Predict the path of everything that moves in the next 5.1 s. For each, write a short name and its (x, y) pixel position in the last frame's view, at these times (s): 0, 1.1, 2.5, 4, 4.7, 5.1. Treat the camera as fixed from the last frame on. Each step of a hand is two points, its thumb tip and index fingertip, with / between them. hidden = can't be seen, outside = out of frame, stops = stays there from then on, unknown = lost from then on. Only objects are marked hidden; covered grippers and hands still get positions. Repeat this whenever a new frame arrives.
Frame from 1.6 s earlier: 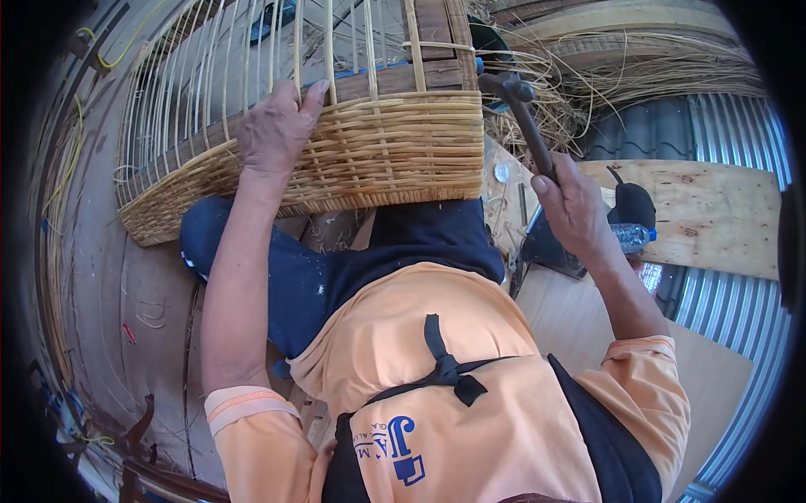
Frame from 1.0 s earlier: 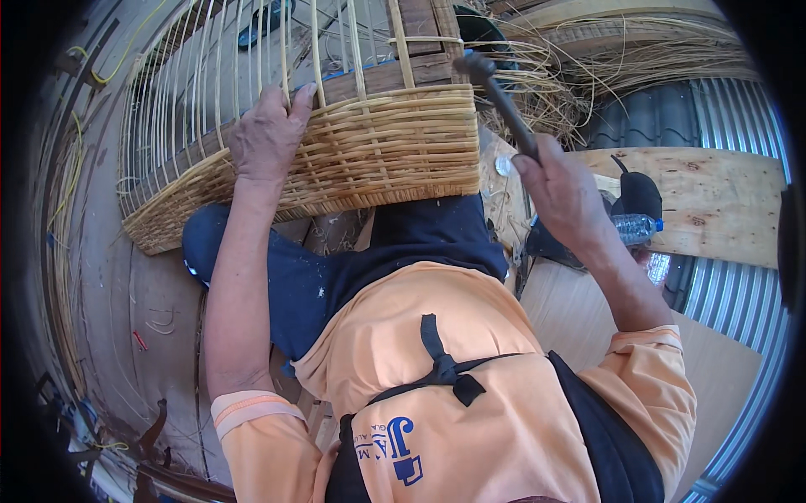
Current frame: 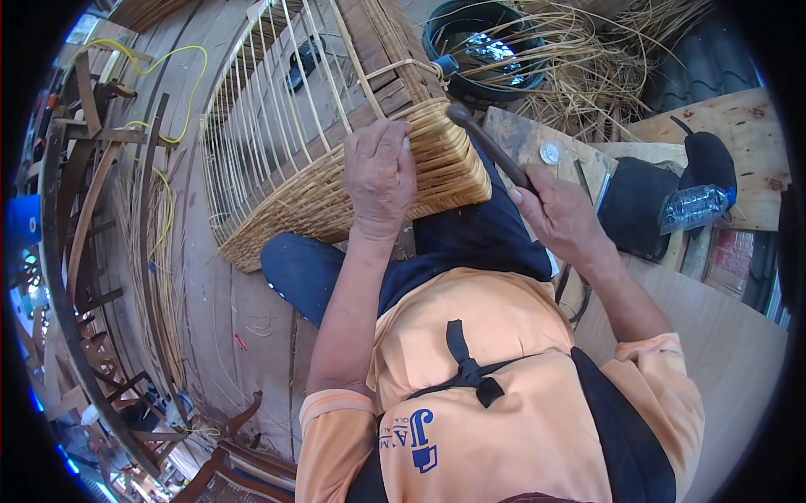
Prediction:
woven rattan panel with wooden frame: (327, 141) (315, 157) (325, 161) (286, 218) (283, 219) (292, 222)
hammer: (514, 171) (568, 216) hidden hidden hidden hidden
long rattan strand: hidden hidden (295, 166) (275, 214) (271, 221) (286, 224)
left hand: (402, 140)/(408, 127) (449, 202)/(411, 166) (284, 259)/(296, 236) (242, 247)/(238, 243) (207, 290)/(210, 293) (199, 311)/(199, 311)
right hand: (516, 192)/(532, 190) (568, 205)/(569, 215) (471, 144)/(492, 106) (503, 86)/(506, 77) (507, 82)/(515, 72) (536, 107)/(532, 89)

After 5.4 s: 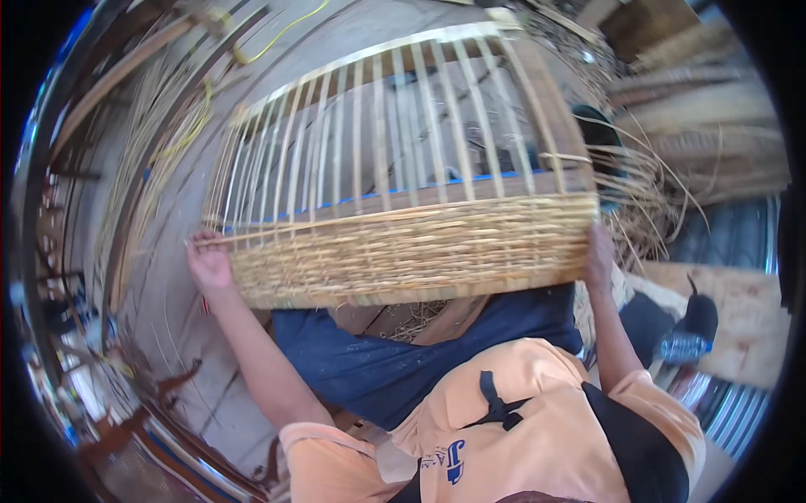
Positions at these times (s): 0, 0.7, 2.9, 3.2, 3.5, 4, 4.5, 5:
woven rattan panel with wooden frame: (397, 195) (387, 166) (390, 175) stops
long rattan strand: (365, 216) hidden hidden outside hidden hidden hidden hidden
rattan strand with brown tip: hidden hidden (295, 393) (295, 393) (295, 393) (295, 393) (306, 368) (287, 350)
left hand: (187, 245)/(193, 240) (553, 217)/(560, 190) unknown
right hand: (589, 226)/(582, 223) (564, 245)/(589, 216) unknown

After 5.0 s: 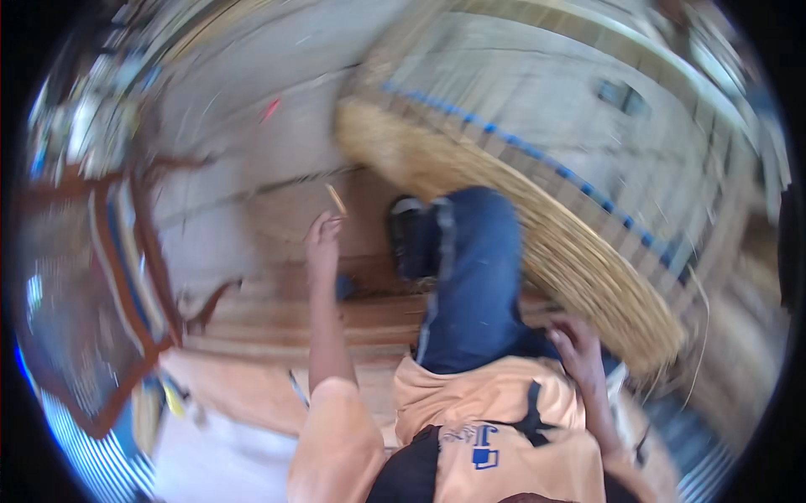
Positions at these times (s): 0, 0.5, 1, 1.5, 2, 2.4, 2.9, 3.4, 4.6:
rattan strand with brown tip: (330, 214) (623, 383) (600, 376) (595, 329) (582, 375) (586, 360) (590, 354) (592, 475) (648, 376)
left hand: (329, 220)/(328, 215) (618, 376)/(599, 371) (605, 370)/(585, 370) (613, 339)/(608, 333) (592, 378)/(587, 377) (592, 368)/(590, 364) (595, 365)/(594, 361) unknown
right hand: (554, 333)/(553, 320) (644, 389)/(636, 361) (632, 370)/(627, 355) (627, 395)/(626, 385) (542, 397)/(545, 392) (533, 389)/(537, 384) (550, 416)/(547, 413) (520, 404)/(520, 404) (641, 395)/(645, 372)

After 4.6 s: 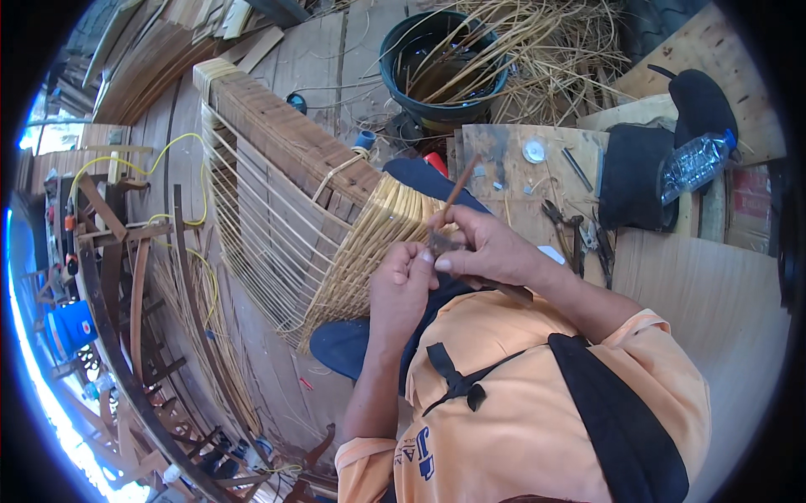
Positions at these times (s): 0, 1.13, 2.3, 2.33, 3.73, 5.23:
rattan strand with brown tip: (431, 239) (423, 310) (305, 317) (309, 318) (315, 314) (292, 271)
left hand: (424, 251)/(430, 256) (405, 346)/(407, 344) (317, 281)/(320, 273) (319, 279)/(322, 271) (310, 265)/(313, 260) (338, 256)/(322, 242)
right hand: (441, 263)/(433, 236) (462, 250)/(462, 240) (548, 201)/(546, 188) (538, 196)/(535, 184) (300, 187)/(295, 170) (362, 204)/(357, 206)

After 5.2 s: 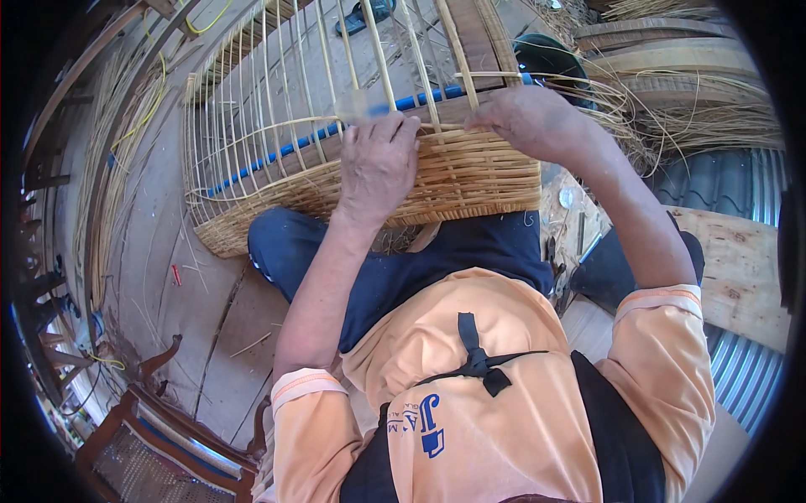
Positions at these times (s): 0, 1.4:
rattan strand with brown tip: (340, 119) (322, 164)
left hand: (411, 146)/(417, 119) (360, 146)/(337, 155)
right hand: (495, 124)/(479, 121) (550, 133)/(528, 121)

